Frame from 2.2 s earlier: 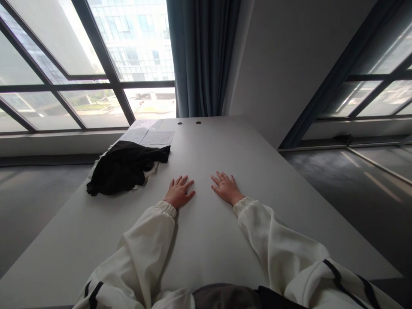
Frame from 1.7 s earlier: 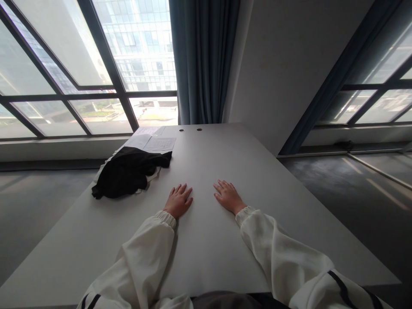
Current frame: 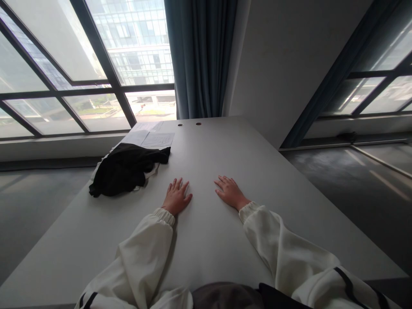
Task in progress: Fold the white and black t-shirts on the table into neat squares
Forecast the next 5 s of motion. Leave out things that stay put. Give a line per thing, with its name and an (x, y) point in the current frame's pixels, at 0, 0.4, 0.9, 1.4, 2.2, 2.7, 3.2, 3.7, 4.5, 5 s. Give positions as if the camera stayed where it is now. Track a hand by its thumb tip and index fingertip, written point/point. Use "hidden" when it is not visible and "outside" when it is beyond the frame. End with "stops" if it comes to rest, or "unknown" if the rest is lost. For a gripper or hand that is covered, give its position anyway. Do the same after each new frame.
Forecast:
black t-shirt with pink print: (127, 167) (127, 167) (127, 167) (127, 167) (127, 167) (128, 163) (125, 162) (125, 161) (119, 163) (123, 162)
left hand: (190, 195)/(188, 182) (190, 195)/(188, 184) (191, 195)/(188, 184) (190, 195)/(188, 184) (136, 184)/(123, 176) (145, 181)/(134, 170) (143, 176)/(135, 170) (137, 177)/(131, 176) (127, 180)/(119, 180) (122, 166)/(111, 161)

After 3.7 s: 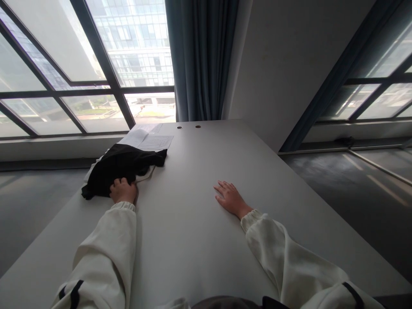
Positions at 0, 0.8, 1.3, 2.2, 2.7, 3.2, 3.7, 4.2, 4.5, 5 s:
black t-shirt with pink print: (121, 164) (115, 167) (119, 165) (129, 162) (136, 173) (137, 174) (138, 176) (161, 182) stops
left hand: (134, 181)/(127, 180) (122, 184)/(114, 183) (118, 170)/(107, 164) (121, 150)/(119, 144) (178, 174)/(180, 172) (161, 185)/(155, 172) (172, 185)/(172, 177) (200, 198)/(203, 192) (191, 205)/(190, 188) (184, 201)/(186, 189)

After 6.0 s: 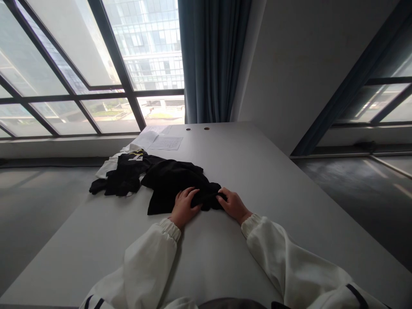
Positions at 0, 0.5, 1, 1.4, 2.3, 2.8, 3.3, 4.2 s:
black t-shirt with pink print: (176, 183) (177, 182) (180, 183) (185, 189) (199, 188) (196, 188) (196, 185) (198, 185)
left hand: (199, 204)/(199, 190) (199, 208)/(201, 190) (198, 209)/(201, 201) (190, 220)/(192, 216) (196, 212)/(197, 204) (195, 217)/(198, 206) (180, 194)/(180, 197) (191, 210)/(192, 199)
right hand: (217, 196)/(217, 197) (214, 209)/(211, 195) (216, 203)/(222, 205) (222, 196)/(217, 189) (258, 187)/(258, 179) (246, 188)/(242, 184) (252, 183)/(253, 181) (233, 192)/(232, 191)

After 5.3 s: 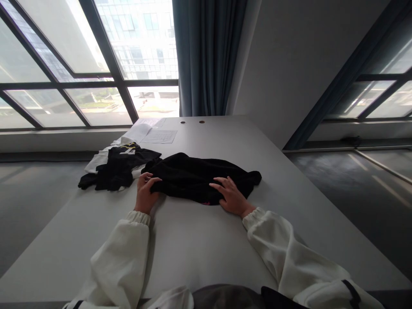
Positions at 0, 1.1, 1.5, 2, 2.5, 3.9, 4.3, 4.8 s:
left hand: (157, 188)/(160, 181) (170, 201)/(170, 180) (161, 189)/(165, 183) (161, 185)/(163, 182) stops
right hand: (224, 196)/(212, 186) (233, 183)/(229, 182) (226, 190)/(224, 182) (231, 182)/(227, 185) (231, 179)/(228, 176) (234, 171)/(232, 173) (253, 169)/(254, 171) (282, 170)/(285, 173)

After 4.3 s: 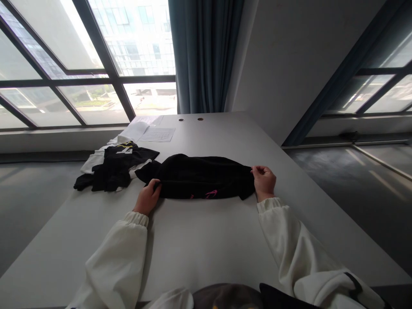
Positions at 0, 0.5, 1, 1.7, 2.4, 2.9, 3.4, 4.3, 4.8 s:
left hand: (160, 185)/(161, 183) (160, 185)/(160, 183) (160, 184)/(160, 183) (158, 183)/(158, 182) (159, 186)/(159, 183) (169, 198)/(169, 176) (149, 186)/(151, 175) (161, 193)/(161, 192) (146, 185)/(146, 184)
right hand: (253, 167)/(254, 169) (282, 167)/(285, 170) unknown

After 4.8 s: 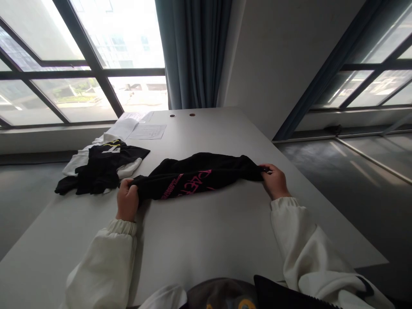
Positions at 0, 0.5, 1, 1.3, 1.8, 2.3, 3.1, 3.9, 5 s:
black t-shirt with pink print: (194, 175) (195, 177) (195, 177) (195, 179) (193, 185) (194, 191) (192, 200) (195, 205) (195, 208)
left hand: (135, 185)/(135, 184) (121, 184)/(119, 182) (141, 181)/(140, 175) (151, 187)/(149, 193) (154, 199)/(152, 197) (170, 230)/(172, 229) (144, 175)/(143, 174) (171, 189)/(166, 180) (167, 192)/(169, 191)
right hand: (260, 170)/(260, 166) (268, 165)/(267, 165) (247, 171)/(245, 167) (225, 184)/(221, 182) (226, 196)/(222, 191) (232, 210)/(231, 211) (243, 174)/(243, 173) (227, 179)/(225, 173) (237, 171)/(236, 169)

